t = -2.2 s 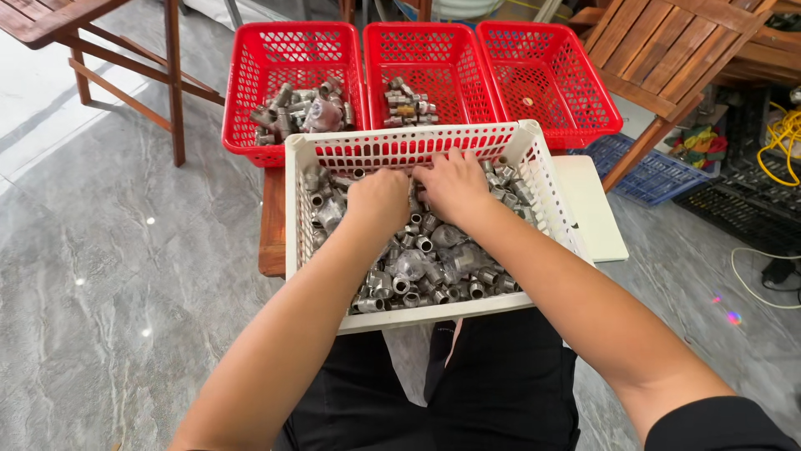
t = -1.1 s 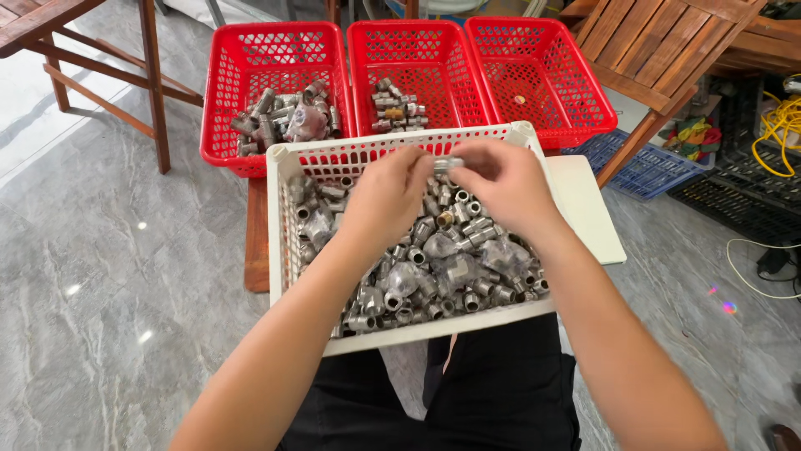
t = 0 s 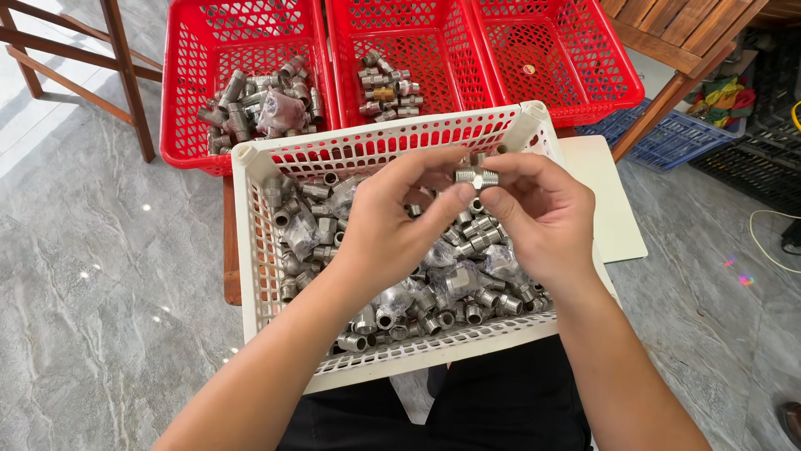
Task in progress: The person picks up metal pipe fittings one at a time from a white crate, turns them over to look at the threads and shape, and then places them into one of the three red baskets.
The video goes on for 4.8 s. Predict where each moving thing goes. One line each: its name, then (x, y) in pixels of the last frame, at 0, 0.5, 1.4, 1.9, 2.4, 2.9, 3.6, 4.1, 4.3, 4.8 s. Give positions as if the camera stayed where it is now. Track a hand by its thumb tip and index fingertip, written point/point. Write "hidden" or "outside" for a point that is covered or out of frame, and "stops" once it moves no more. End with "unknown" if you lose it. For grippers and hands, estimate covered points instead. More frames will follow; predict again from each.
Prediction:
left hand: (469, 190)/(462, 149) (463, 183)/(462, 154) (466, 191)/(468, 164) (464, 191)/(466, 164) (466, 193)/(466, 170) (464, 184)/(470, 178) (460, 189)/(460, 157) (479, 215)/(468, 160) (465, 196)/(466, 154) (477, 211)/(465, 162)
right hand: (484, 188)/(487, 163) (484, 188)/(486, 161) (479, 195)/(479, 166) (481, 193)/(483, 166) (473, 197)/(484, 165) (470, 195)/(474, 168) (470, 204)/(477, 172) (474, 205)/(474, 167) (464, 209)/(473, 176) (470, 209)/(467, 179)

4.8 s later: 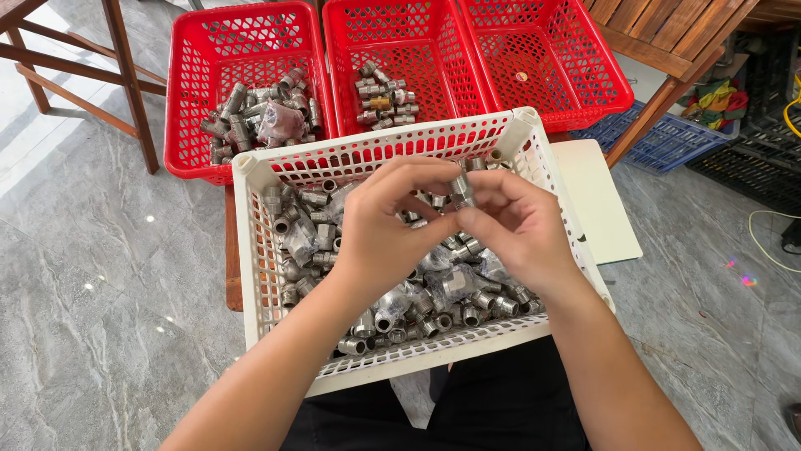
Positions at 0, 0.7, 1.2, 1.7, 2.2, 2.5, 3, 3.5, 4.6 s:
left hand: (468, 214)/(455, 167) (460, 203)/(455, 173) (456, 197)/(456, 164) (455, 195)/(452, 166) (459, 197)/(455, 173) (457, 200)/(461, 191) (458, 215)/(455, 164) (467, 212)/(452, 169) (457, 192)/(453, 172)
right hand: (463, 213)/(459, 184) (470, 199)/(470, 171) (474, 194)/(471, 171) (472, 195)/(472, 167) (470, 193)/(475, 160) (464, 197)/(470, 176) (459, 208)/(457, 183) (458, 201)/(468, 172) (461, 198)/(469, 170)

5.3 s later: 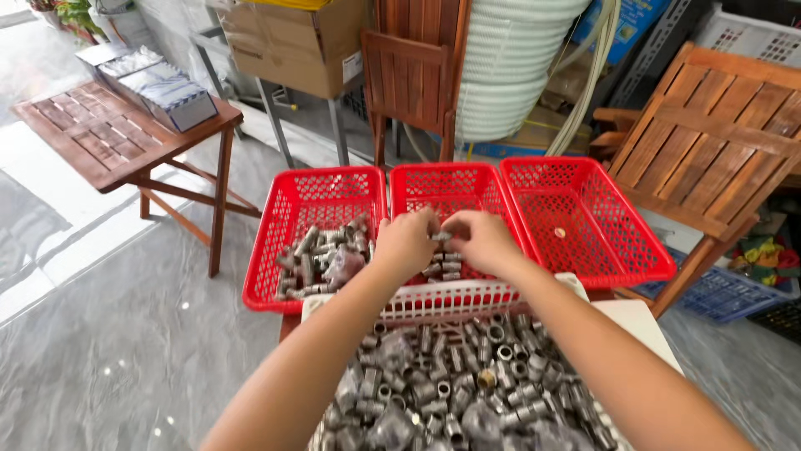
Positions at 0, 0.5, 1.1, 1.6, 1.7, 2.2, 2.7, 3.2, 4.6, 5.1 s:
silver threaded hex pipe fitting: hidden hidden hidden hidden (471, 351) (508, 352) (511, 359) stops
left hand: (434, 241)/(434, 229) (427, 246)/(432, 248) (449, 349)/(456, 358) (451, 371)/(451, 373) (465, 365)/(458, 348) (502, 362)/(499, 343) (504, 375)/(496, 346) (503, 376)/(504, 350) stops
right hand: (448, 241)/(443, 223) (446, 248)/(439, 242) (492, 364)/(478, 349) (484, 356)/(489, 343) (477, 361)/(493, 344) (507, 366)/(510, 339) (523, 364)/(514, 344) (530, 365)/(521, 345) (525, 376)/(525, 344) (522, 375)/(521, 343)

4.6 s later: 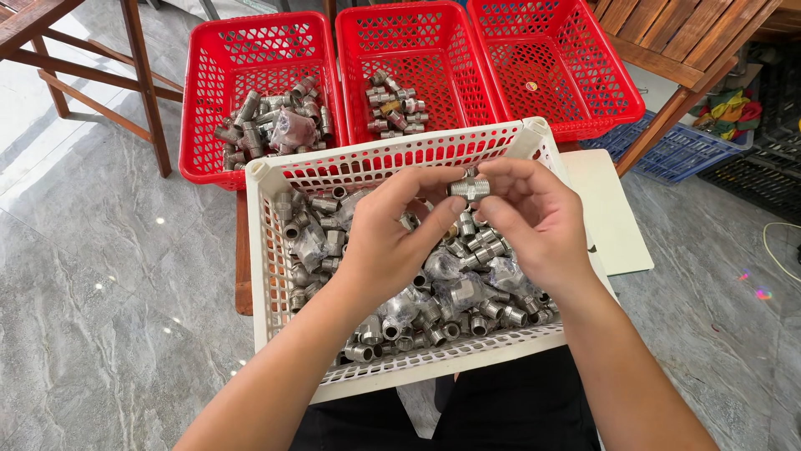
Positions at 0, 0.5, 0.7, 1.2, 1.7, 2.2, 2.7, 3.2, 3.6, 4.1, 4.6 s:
left hand: (456, 199)/(458, 174) (455, 199)/(455, 174) (461, 204)/(465, 177) (459, 201)/(459, 174) (468, 216)/(454, 184) (468, 220)/(450, 172) (467, 207)/(458, 176) (466, 222)/(465, 165) (475, 224)/(462, 184) (453, 203)/(462, 178) (475, 223)/(463, 183)
right hand: (479, 203)/(480, 173) (476, 203)/(477, 173) (482, 199)/(476, 176) (480, 199)/(475, 172) (468, 205)/(469, 176) (468, 209)/(466, 180) (457, 212)/(469, 179) (471, 214)/(471, 185) (461, 218)/(469, 183) (455, 220)/(465, 188) (463, 218)/(462, 187)

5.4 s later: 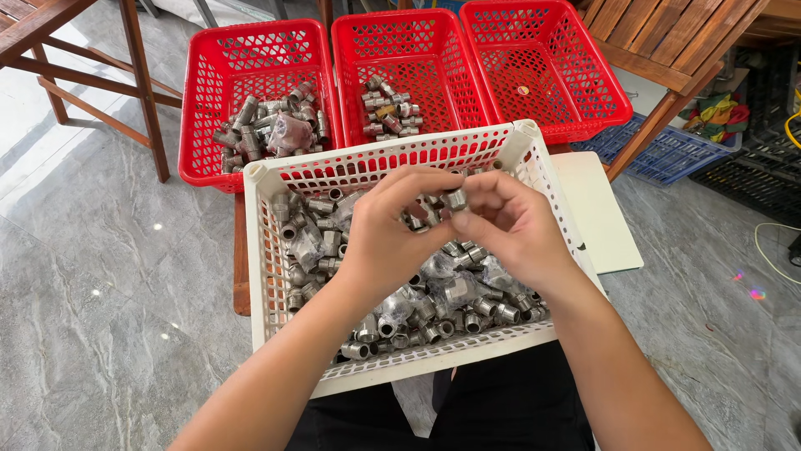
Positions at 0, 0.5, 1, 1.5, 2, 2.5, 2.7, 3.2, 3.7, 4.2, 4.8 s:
silver threaded hex pipe fitting: (456, 200) (463, 192) (457, 191) (414, 100) (392, 100) hidden hidden hidden hidden hidden hidden
left hand: (468, 216)/(459, 177) (453, 199)/(456, 183) (449, 193)/(449, 175) (406, 110)/(409, 88) (379, 112)/(383, 98) (387, 127)/(386, 127) (392, 198)/(388, 202) (380, 220)/(383, 200) (438, 229)/(439, 204) (439, 225)/(445, 200) (440, 224)/(444, 198)
right hand: (457, 218)/(455, 192) (460, 208)/(464, 174) (459, 205)/(461, 177) (416, 114)/(415, 81) (391, 105)/(388, 93) (400, 115)/(392, 112) (403, 189)/(396, 191) (416, 222)/(403, 209) (463, 220)/(454, 201) (464, 224)/(463, 196) (466, 223)/(460, 202)

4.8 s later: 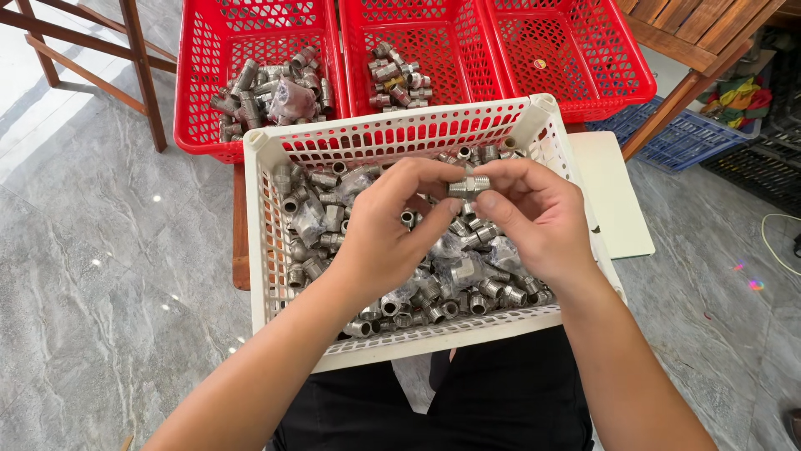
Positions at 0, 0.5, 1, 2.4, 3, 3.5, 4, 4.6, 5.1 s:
left hand: (452, 195)/(458, 168) (452, 195)/(458, 170) (455, 194)/(455, 171) (452, 195)/(456, 174) (458, 197)/(460, 175) (464, 216)/(455, 189) (470, 210)/(454, 167) (465, 196)/(470, 175) (453, 198)/(460, 152)
right hand: (479, 196)/(474, 173) (482, 195)/(476, 170) (484, 195)/(477, 168) (472, 201)/(477, 169) (475, 199)/(477, 168) (467, 209)/(471, 173) (491, 188)/(482, 169) (465, 207)/(470, 174) (469, 205)/(471, 175)

